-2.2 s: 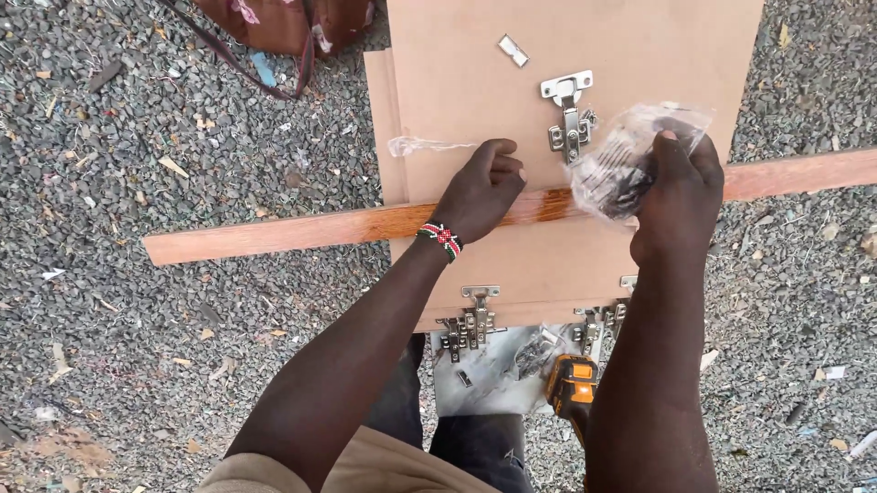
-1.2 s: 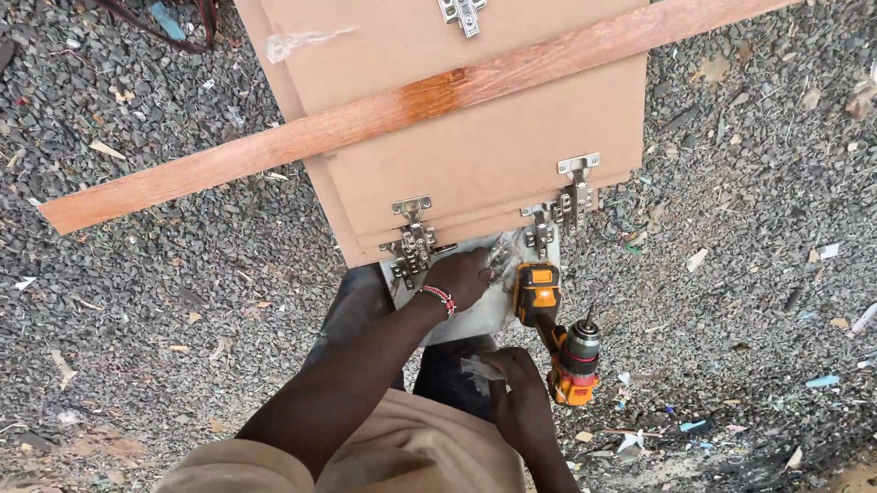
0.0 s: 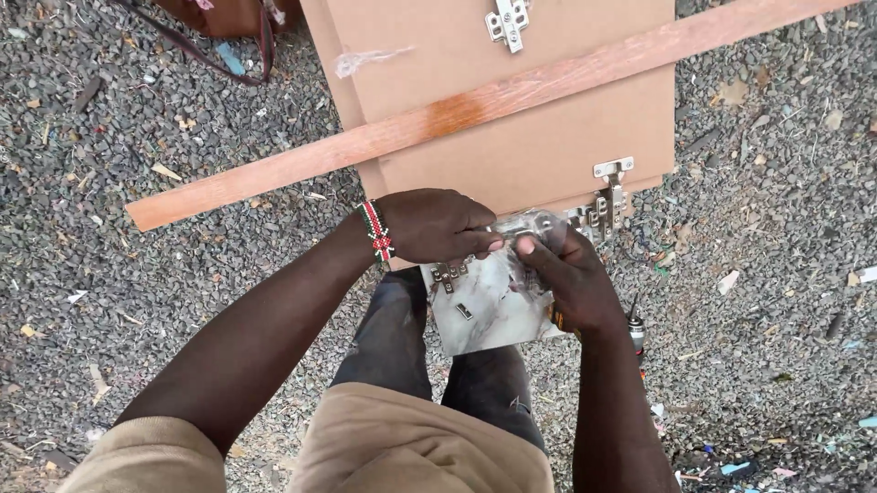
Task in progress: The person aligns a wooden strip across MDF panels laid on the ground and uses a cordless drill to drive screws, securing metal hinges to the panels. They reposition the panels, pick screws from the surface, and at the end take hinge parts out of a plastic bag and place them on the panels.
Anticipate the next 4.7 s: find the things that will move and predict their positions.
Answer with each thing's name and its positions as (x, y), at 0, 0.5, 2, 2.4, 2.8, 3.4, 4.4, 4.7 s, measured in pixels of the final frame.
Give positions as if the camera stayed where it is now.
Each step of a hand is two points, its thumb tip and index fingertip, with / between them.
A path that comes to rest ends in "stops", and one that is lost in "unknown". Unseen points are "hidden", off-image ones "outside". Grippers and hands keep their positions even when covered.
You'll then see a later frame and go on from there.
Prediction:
clear plastic hinge bag: (529, 240) (501, 117) (553, 61) (519, 65) (520, 74) (526, 68) (181, 21) (181, 21)
metal cabinet hinge: (528, 241) (481, 104) (538, 46) (492, 19) (501, 32) (492, 5) (491, 65) (471, 72)
left hand: (493, 241)/(477, 255) (457, 119)/(448, 155) (423, 35)/(440, 39) (434, 28)/(439, 52) (480, 78)/(452, 15) (459, 40)/(452, 24) (476, 101)/(470, 50) (463, 108)/(461, 70)
right hand: (516, 247)/(508, 253) (476, 108)/(480, 130) (576, 33)/(569, 19) outside/(524, 37) (523, 53)/(540, 50) (537, 14)/(539, 5) (503, 97)/(523, 39) (480, 89)/(498, 46)

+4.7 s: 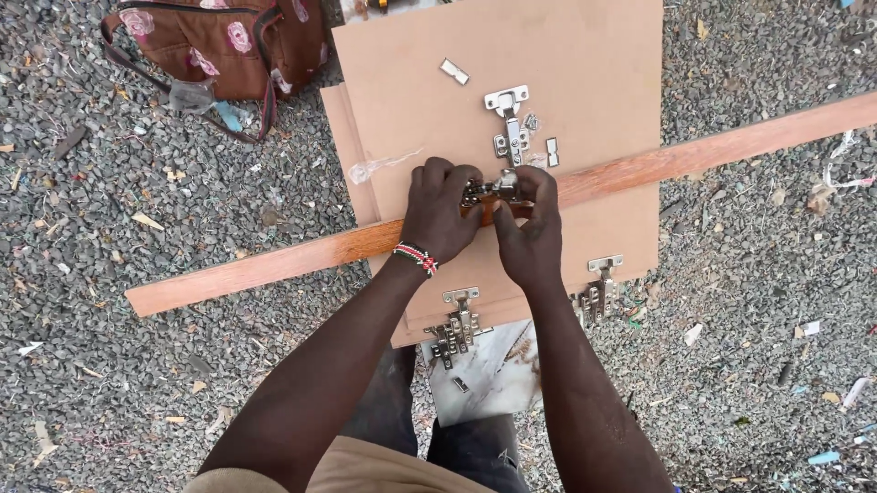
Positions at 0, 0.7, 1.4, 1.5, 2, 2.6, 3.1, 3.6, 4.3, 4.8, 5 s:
metal cabinet hinge: (492, 190) (447, 173) (449, 173) (448, 174) (447, 174) (450, 175) (447, 174) (449, 173) (437, 165) stops
small metal hinge cover plate: (552, 151) (558, 152) (564, 153) (564, 153) (559, 154) (641, 117) (582, 52) outside outside outside hidden
small packet of screws: (530, 122) (530, 122) (552, 118) hidden hidden hidden hidden hidden hidden hidden hidden
left hand: (477, 209)/(476, 176) (436, 196)/(439, 163) (436, 197)/(437, 164) (436, 196)/(436, 164) (435, 197)/(437, 165) (435, 199)/(438, 167) (436, 197)/(437, 165) (435, 197)/(434, 165) (435, 187)/(425, 153) (439, 170)/(372, 137) (442, 172)/(390, 134)
right hand: (499, 205)/(517, 170) (550, 165)/(552, 161) (554, 131)/(561, 107) (582, 124)/(583, 100) (583, 148)/(594, 148) (622, 110)/(617, 132) (545, 111)/(555, 134) (439, 125)/(433, 122) (432, 181)/(441, 146) (471, 177)/(475, 150) (528, 221)/(529, 216)

